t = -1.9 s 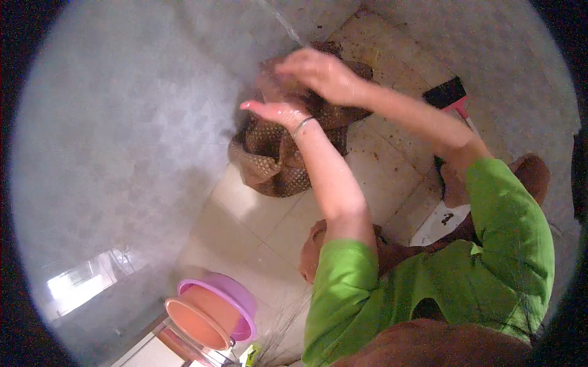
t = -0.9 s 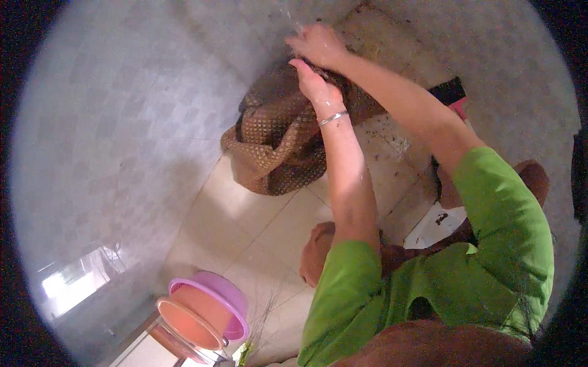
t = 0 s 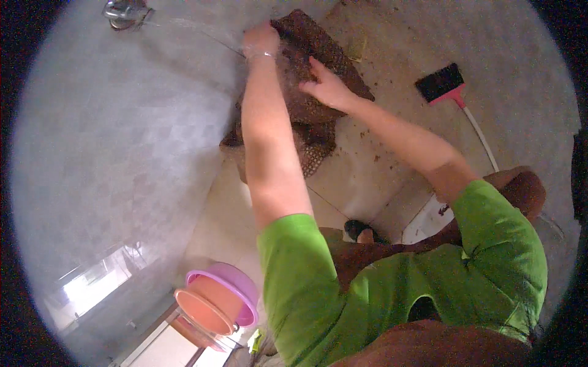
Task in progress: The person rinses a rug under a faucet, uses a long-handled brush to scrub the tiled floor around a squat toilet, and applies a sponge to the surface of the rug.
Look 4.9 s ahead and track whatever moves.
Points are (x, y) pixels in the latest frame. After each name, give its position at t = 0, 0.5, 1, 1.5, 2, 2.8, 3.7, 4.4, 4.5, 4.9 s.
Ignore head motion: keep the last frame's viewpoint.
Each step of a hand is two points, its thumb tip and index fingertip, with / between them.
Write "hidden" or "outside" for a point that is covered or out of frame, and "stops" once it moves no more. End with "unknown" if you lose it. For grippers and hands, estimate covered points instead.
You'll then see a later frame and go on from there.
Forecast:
brown woven rug: (305, 96) (285, 108) (260, 105) (262, 109) (261, 101) (254, 74) (266, 119) (273, 125) (267, 128) (265, 128)
left hand: (274, 25)/(267, 31) (275, 105)/(243, 73) (144, 127)/(145, 110) (149, 161)/(157, 146) (157, 157)/(156, 152) (155, 59)/(168, 42) (249, 60)/(266, 36) (271, 55)/(280, 35) (259, 68)/(265, 45) (251, 79)/(257, 48)
right hand: (297, 76)/(309, 60) (265, 54)/(283, 49) (235, 9)/(259, 0) (312, 134)/(302, 99) (280, 22)/(266, 14) (271, 12)/outside (268, 59)/(261, 41) (269, 54)/(258, 42) (275, 91)/(259, 78) (261, 76)/(251, 66)

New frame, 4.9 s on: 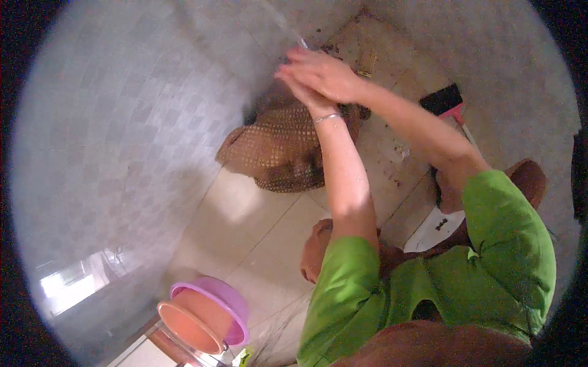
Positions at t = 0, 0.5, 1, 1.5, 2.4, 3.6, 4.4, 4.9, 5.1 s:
brown woven rug: (289, 130) (291, 129) (292, 128) (324, 111) (315, 81) (308, 90) (323, 77) (313, 90) (307, 75)
left hand: (283, 79)/(293, 50) (285, 75)/(297, 52) (285, 77)/(296, 50) (302, 71)/(290, 54) (272, 40)/(263, 42) (243, 98)/(237, 92) (305, 91)/(247, 66) (253, 76)/(249, 76) (234, 56)/(225, 46)
right hand: (299, 75)/(287, 65) (307, 94)/(294, 80) (308, 97)/(295, 81) (301, 71)/(299, 48) outside (333, 3)/outside outside (346, 26)/(342, 19) (351, 7)/(343, 5)

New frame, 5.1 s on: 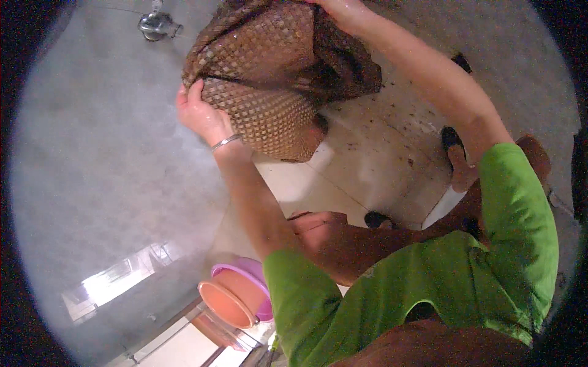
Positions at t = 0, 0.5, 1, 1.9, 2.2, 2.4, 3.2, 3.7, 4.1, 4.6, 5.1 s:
brown woven rug: (280, 73) (297, 95) (305, 98) (322, 100) (324, 96) (333, 102) (299, 118) (301, 111) (300, 111) (320, 88) (326, 69)
left hand: (209, 76)/(201, 69) (245, 85)/(237, 77) (225, 81)/(224, 77) (246, 84)/(251, 78) (250, 88)/(262, 76) (260, 103)/(270, 73) (261, 53)/(264, 31) (276, 62)/(276, 40) (271, 65)/(276, 42) (269, 65)/(277, 65) (282, 4)/(278, 8)
right hand: outside (302, 41)/(312, 14) (320, 46)/(322, 36) (340, 43)/(335, 30) (301, 14)/(293, 9) (279, 119)/(261, 99) (285, 57)/(269, 45) (279, 55)/(272, 45) (272, 53)/(263, 44) (277, 24)/(290, 22) (293, 22)/outside

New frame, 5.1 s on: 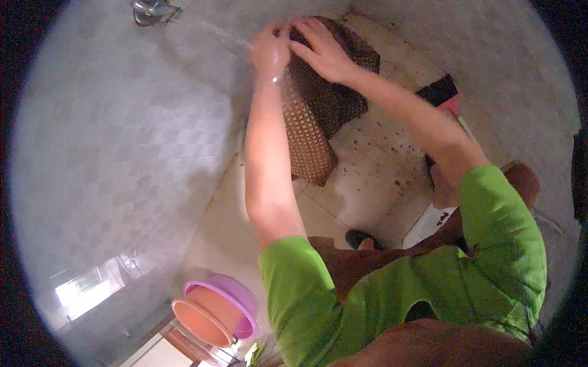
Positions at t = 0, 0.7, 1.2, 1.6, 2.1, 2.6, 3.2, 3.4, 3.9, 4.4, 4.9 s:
brown woven rug: (317, 99) (291, 104) (287, 104) (281, 108) (309, 96) (311, 95) (323, 97) (326, 94) (311, 86) (317, 88) (292, 91)
left hand: (284, 27)/(278, 30) (271, 120)/(230, 94) (217, 84)/(209, 83) (213, 68)/(199, 57) (274, 46)/(265, 35) (275, 115)/(244, 102) (282, 11)/outside (292, 78)/(265, 60) (241, 85)/(230, 67) (258, 54)/(247, 38) (230, 71)/(226, 80)
right hand: (294, 49)/(297, 24) (240, 19)/(246, 18) (279, 30)/(288, 15) (261, 42)/(262, 46) (284, 69)/(271, 33) (264, 22)/(268, 9) (297, 20)/(292, 6) outside (316, 36)/(306, 20) (268, 42)/(265, 26) (276, 39)/(274, 25)

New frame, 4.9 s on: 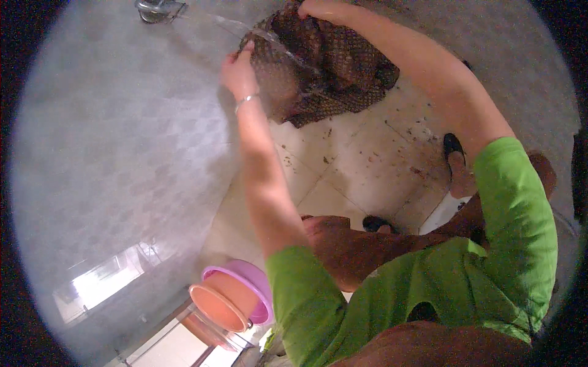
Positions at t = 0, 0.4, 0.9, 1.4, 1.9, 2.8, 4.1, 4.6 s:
brown woven rug: (317, 66) (344, 58) (343, 65) (339, 62) (334, 69) (338, 74) (330, 85) (336, 77)
left hand: (253, 45)/(249, 55) (275, 3)/outside (326, 64)/(312, 55) (278, 88)/(285, 68) (273, 84)/(281, 57) (287, 76)/(304, 60) (290, 76)/(302, 51) (269, 102)/(275, 76)
right hand: (300, 14)/(297, 2) (314, 21)/outside (334, 7)/(328, 1) (390, 35)/(376, 25) (334, 62)/(338, 36) (290, 78)/(306, 72) (292, 79)/(308, 74) outside/(317, 3)

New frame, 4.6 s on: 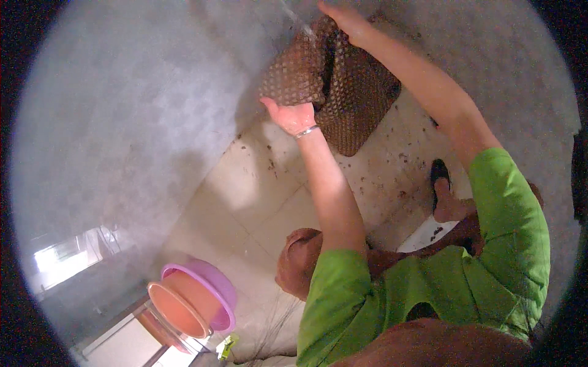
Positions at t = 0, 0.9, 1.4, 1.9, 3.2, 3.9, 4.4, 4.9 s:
brown woven rug: (331, 83) (333, 93) (337, 90) (338, 89) (356, 67) (364, 69) (350, 63) (350, 63)
long-handled pink brush with black bristles: (448, 113) (448, 113) (448, 113) (448, 113) (448, 113) (448, 112) (432, 123) (450, 109)
left hand: (260, 98)/(269, 73) (309, 62)/(329, 42) (356, 60)/(347, 56) (395, 83)/(366, 70) (297, 53)/(292, 54) (318, 62)/(304, 58) unknown
right hand: (321, 3)/(324, 9) (302, 37)/(317, 40) (323, 18)/(333, 18) (318, 11)/(322, 4) (286, 34)/(285, 42) (471, 153)/(471, 142) (468, 177)/(469, 169) (501, 167)/(499, 163)

